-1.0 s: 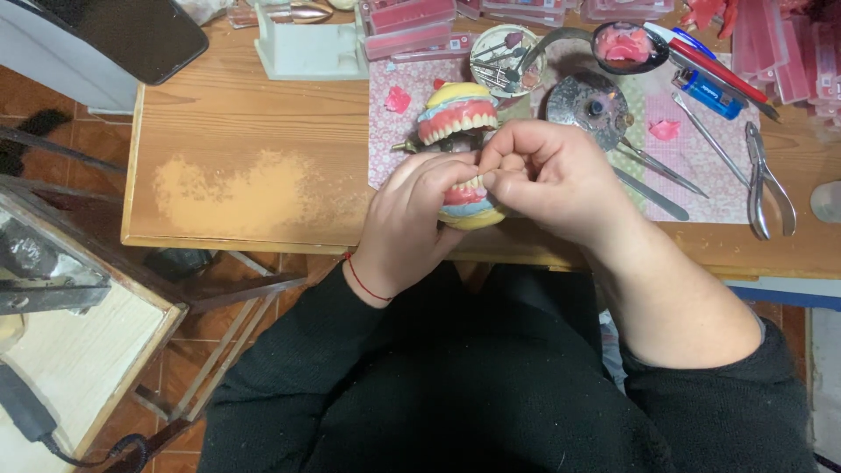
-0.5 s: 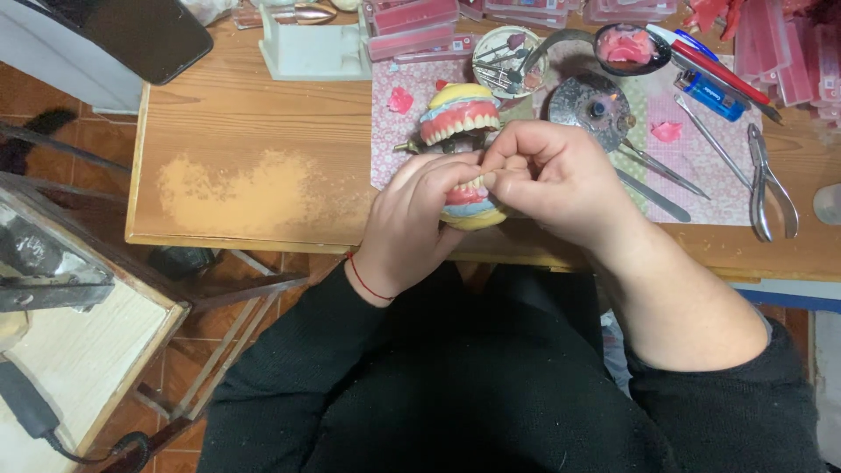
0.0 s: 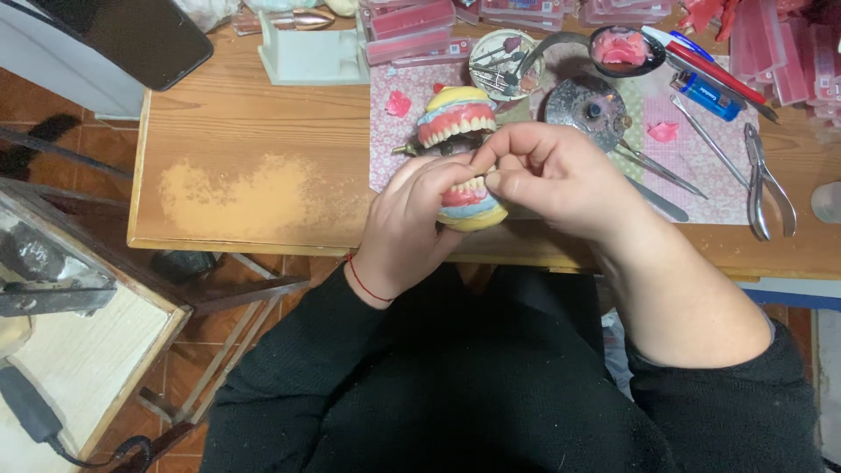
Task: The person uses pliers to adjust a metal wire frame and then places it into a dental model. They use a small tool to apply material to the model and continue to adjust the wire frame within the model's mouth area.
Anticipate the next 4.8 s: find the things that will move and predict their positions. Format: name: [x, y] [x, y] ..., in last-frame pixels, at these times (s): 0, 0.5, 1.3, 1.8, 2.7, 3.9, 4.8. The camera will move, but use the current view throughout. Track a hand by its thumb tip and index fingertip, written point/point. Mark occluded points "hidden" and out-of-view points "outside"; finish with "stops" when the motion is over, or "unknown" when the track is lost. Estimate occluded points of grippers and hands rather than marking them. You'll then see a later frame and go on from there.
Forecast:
right hand: [492, 181]/[485, 175] [486, 185]/[481, 186] [488, 186]/[485, 184] [487, 185]/[475, 181] [482, 199]/[473, 183] [484, 189]/[482, 179] [485, 189]/[484, 185]

